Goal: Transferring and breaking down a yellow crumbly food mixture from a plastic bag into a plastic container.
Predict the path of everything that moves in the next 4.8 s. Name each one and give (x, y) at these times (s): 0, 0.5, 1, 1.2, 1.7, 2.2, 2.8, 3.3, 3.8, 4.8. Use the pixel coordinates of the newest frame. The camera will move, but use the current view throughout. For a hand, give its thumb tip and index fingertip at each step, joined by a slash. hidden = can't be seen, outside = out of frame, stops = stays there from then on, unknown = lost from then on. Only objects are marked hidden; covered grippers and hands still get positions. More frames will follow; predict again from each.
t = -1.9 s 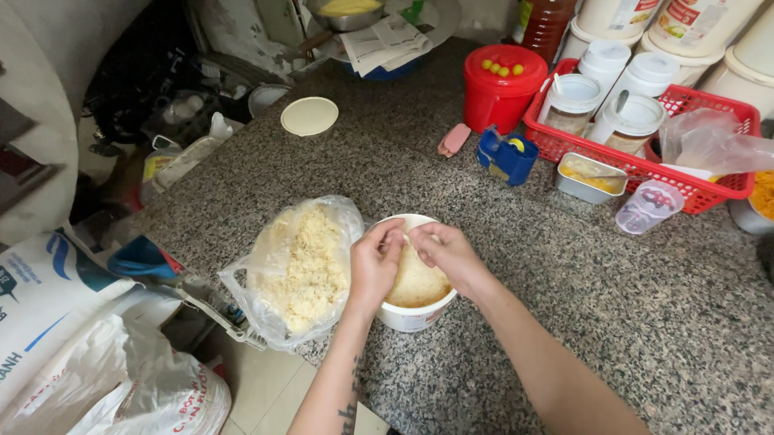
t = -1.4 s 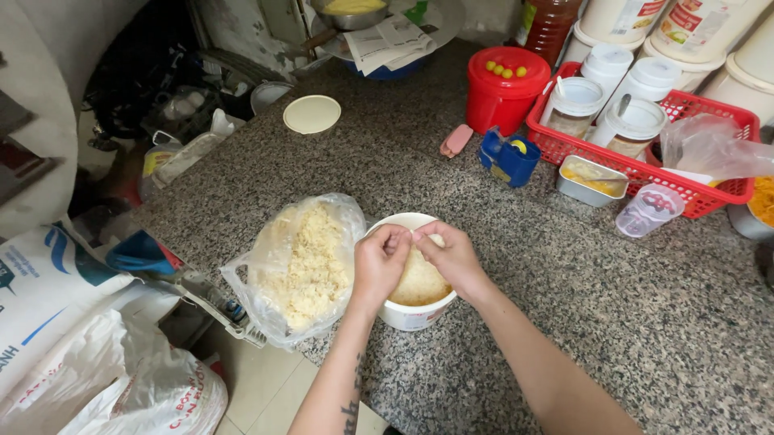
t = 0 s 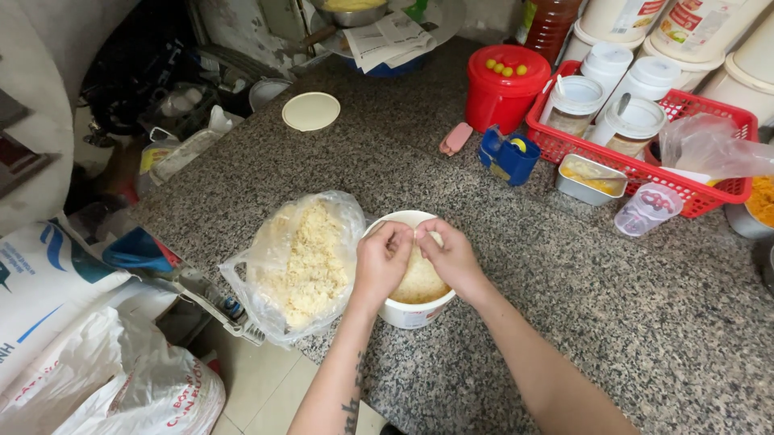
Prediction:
right hand: (420, 232)/(414, 233) (417, 233)/(412, 234) (419, 240)/(415, 234) (423, 236)/(418, 234) (423, 230)/(417, 233) (436, 222)/(428, 223) (430, 229)/(424, 231) (422, 231)/(418, 233) (432, 226)/(422, 223) (427, 230)/(420, 232)

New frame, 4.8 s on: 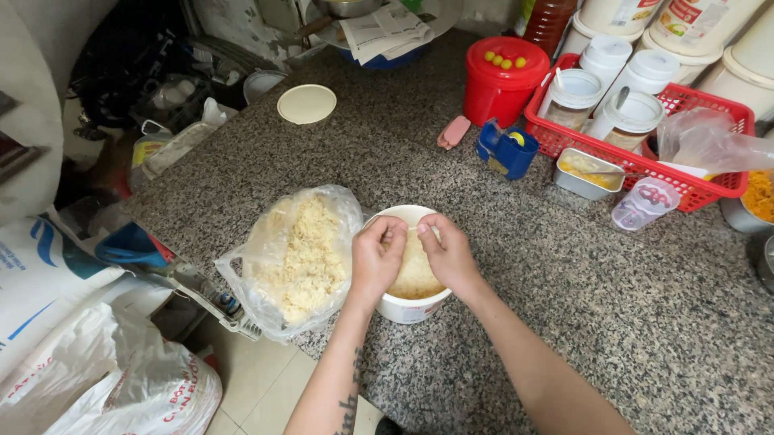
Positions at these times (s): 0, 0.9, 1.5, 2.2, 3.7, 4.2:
left hand: (405, 231)/(407, 233) (388, 220)/(395, 227) (418, 239)/(420, 225) (397, 222)/(404, 220) (405, 230)/(406, 234) (419, 237)/(415, 229)
right hand: (424, 226)/(417, 228) (445, 214)/(434, 220) (437, 208)/(427, 205) (428, 223)/(412, 217) (428, 225)/(421, 226) (429, 223)/(422, 225)

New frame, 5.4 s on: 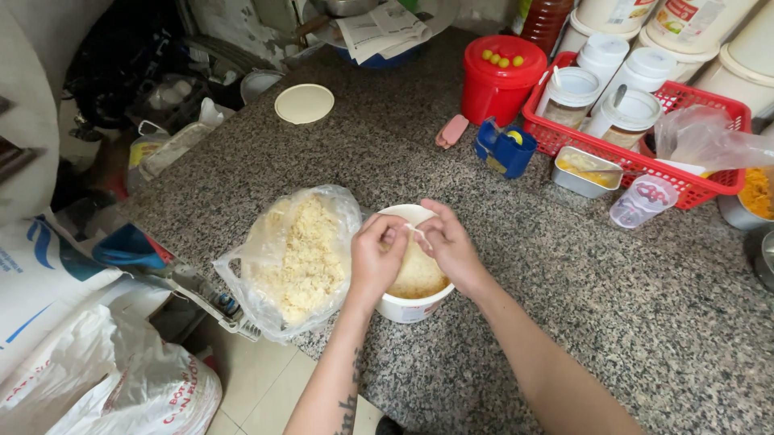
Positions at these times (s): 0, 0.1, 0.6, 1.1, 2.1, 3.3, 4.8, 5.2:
clump of yellow crumbly food: (415, 230) (419, 229) (429, 233) stops
right hand: (430, 231)/(425, 201) (435, 229)/(425, 203) (415, 227)/(412, 224) (433, 217)/(423, 220) (429, 222)/(430, 204) (418, 224)/(414, 225) (429, 234)/(424, 208) (417, 225)/(414, 223)

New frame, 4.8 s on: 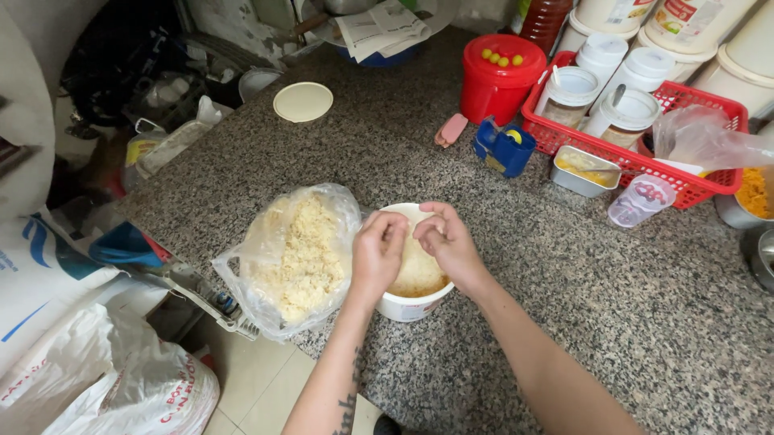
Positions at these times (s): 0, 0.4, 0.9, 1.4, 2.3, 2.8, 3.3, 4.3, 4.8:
left hand: (404, 227)/(409, 227) (411, 230)/(412, 230) (405, 227)/(408, 229) (382, 216)/(390, 220) (409, 233)/(412, 233) (387, 225)/(394, 223) (407, 235)/(409, 234) (397, 225)/(400, 236) (418, 243)/(421, 236)
right hand: (428, 233)/(424, 207) (417, 224)/(413, 222) (414, 222)/(411, 225) (431, 225)/(426, 223) (421, 222)/(414, 222) (433, 217)/(422, 220) (410, 230)/(409, 228) (425, 228)/(419, 228) (432, 209)/(423, 203)

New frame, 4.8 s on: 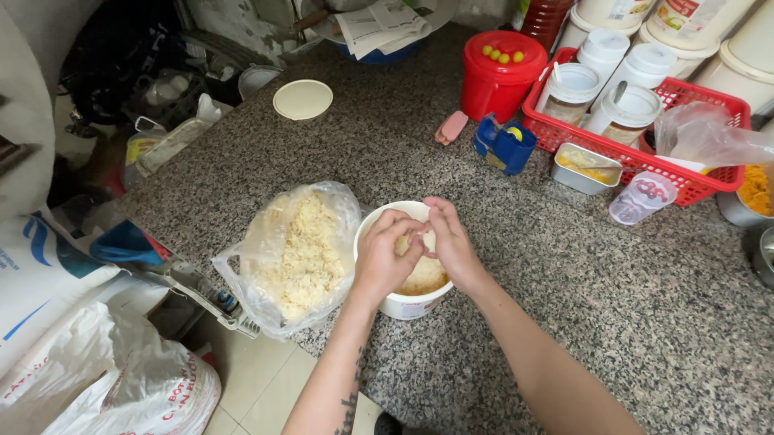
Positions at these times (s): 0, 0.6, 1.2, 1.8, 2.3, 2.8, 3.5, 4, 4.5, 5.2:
left hand: (419, 240)/(422, 233) (402, 225)/(408, 222) (404, 226)/(408, 228) (410, 232)/(407, 236) (409, 233)/(409, 233) (404, 227)/(404, 232) (394, 221)/(399, 227) (417, 235)/(416, 221) (394, 220)/(401, 222) (408, 226)/(412, 224)
right hand: (433, 206)/(423, 200) (412, 230)/(407, 221) (412, 225)/(410, 226) (414, 229)/(412, 226) (414, 230)/(411, 223) (421, 228)/(417, 225) (425, 217)/(418, 222) (434, 207)/(429, 197) (430, 226)/(426, 202) (409, 226)/(407, 226)

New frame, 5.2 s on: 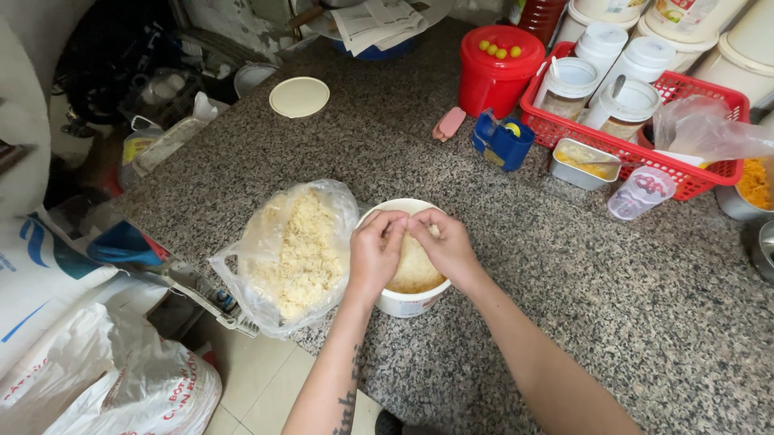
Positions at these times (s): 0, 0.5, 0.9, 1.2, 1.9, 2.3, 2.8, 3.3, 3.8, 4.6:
clump of yellow crumbly food: (427, 230) (429, 228) (427, 229) (432, 226) (438, 225) (430, 230) (439, 224) (418, 233) (407, 237) (409, 236)
left hand: (406, 224)/(410, 221) (407, 227)/(408, 222) (405, 227)/(405, 229) (398, 219)/(401, 225) (386, 217)/(392, 225) (408, 232)/(406, 232) (384, 222)/(390, 231) (417, 235)/(415, 220) (416, 235)/(414, 231) (416, 232)/(416, 224)
right hand: (408, 224)/(406, 224) (421, 215)/(414, 219) (413, 220)/(410, 227) (419, 218)/(416, 215) (427, 213)/(421, 215) (410, 225)/(408, 224) (434, 213)/(427, 215) (437, 198)/(427, 193) (416, 215)/(407, 204) (423, 208)/(406, 203)

